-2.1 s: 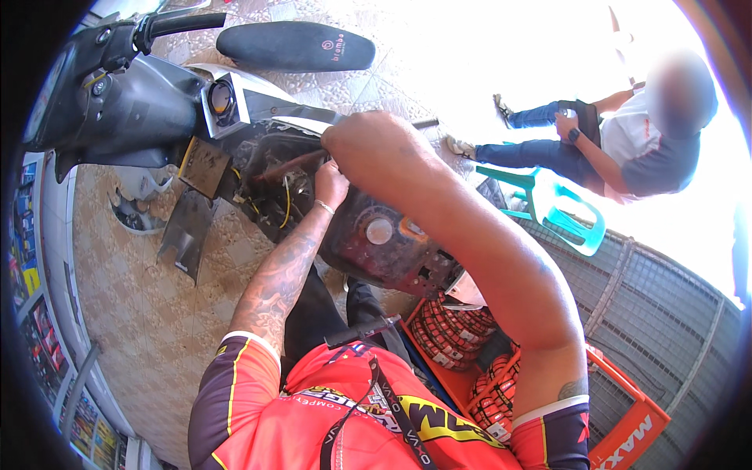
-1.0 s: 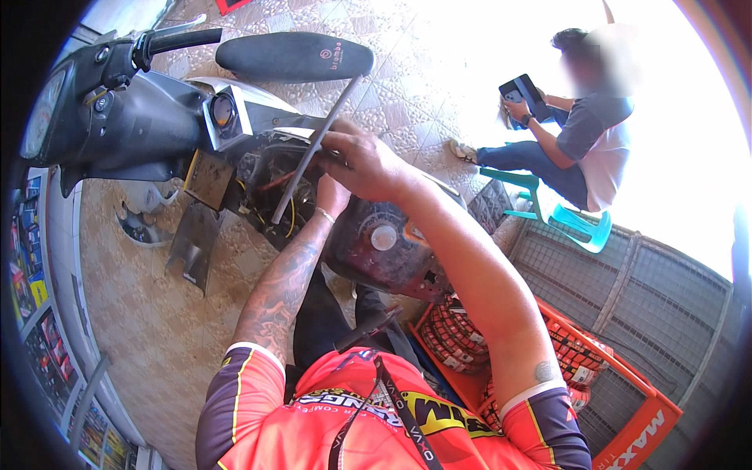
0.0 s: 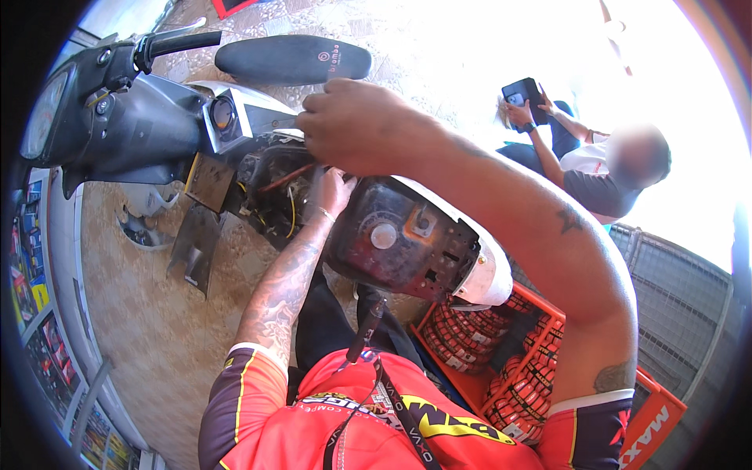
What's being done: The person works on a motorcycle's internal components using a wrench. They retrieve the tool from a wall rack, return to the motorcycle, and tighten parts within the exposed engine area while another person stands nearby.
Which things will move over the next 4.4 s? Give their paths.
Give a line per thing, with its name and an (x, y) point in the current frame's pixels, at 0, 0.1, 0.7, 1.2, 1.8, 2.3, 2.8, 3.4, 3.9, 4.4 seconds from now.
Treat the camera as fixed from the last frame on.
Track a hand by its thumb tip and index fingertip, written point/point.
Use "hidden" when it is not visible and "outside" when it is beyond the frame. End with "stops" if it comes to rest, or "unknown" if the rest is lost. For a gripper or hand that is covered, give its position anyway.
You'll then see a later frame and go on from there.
metal T-handle socket wrench: (322, 143) (317, 138) (307, 149) (328, 137) (319, 140) (332, 156) (331, 134) (333, 147) (338, 146) (345, 131)
left hand: (357, 176)/(352, 168) (355, 177)/(353, 171) (353, 167)/(353, 161) (357, 179)/(353, 171) (350, 163)/(343, 148) (357, 176)/(355, 168) stops
right hand: (330, 154)/(301, 132) (318, 136)/(309, 109) (315, 155)/(320, 150) (326, 103)/(306, 99) (302, 179)/(285, 157) (302, 156)/(316, 160) (329, 93)/(344, 59) (301, 149)/(295, 136) (329, 175)/(308, 136) (316, 111)/(311, 102)

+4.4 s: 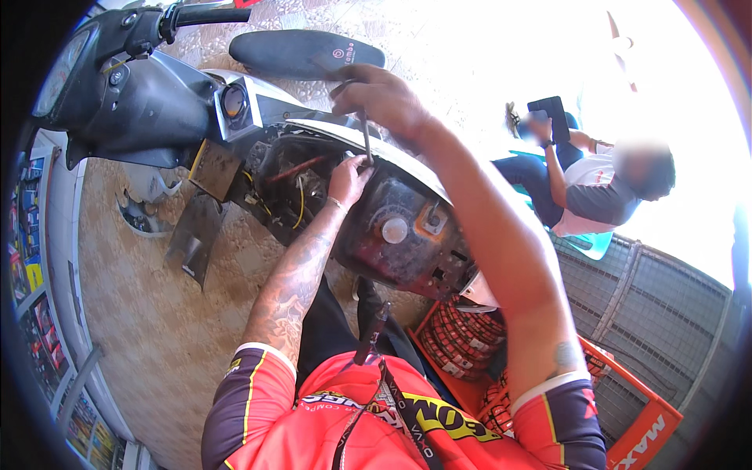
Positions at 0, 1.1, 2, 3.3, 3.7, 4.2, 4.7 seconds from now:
metal T-handle socket wrench: (363, 122) (375, 122) (358, 122) (359, 119) (372, 118) (388, 113) (377, 118)
right hand: (342, 94)/(336, 86) (375, 104)/(391, 68) (336, 116)/(335, 69) (353, 102)/(359, 62) (373, 130)/(376, 116) (377, 104)/(400, 70) (386, 138)/(385, 125)

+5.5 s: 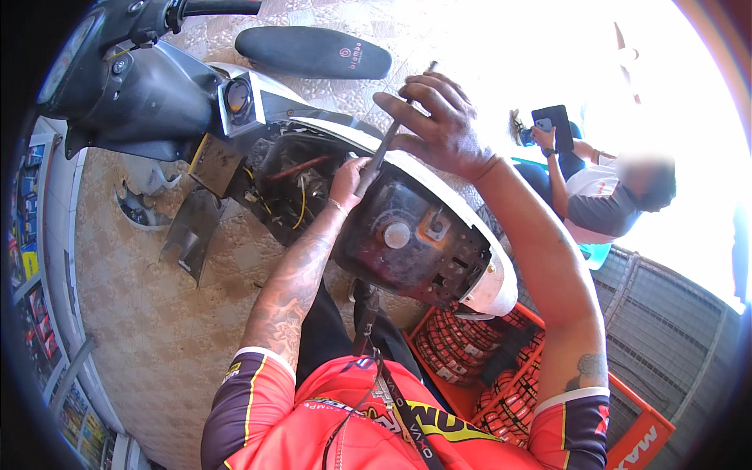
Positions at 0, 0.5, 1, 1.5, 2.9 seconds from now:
metal T-handle socket wrench: (395, 127) (401, 117) (368, 127) (406, 124) (397, 118)
right hand: (385, 140)/(378, 93) (424, 109)/(387, 76) (373, 126)/(362, 111) (402, 105)/(400, 97) (377, 97)/(366, 98)

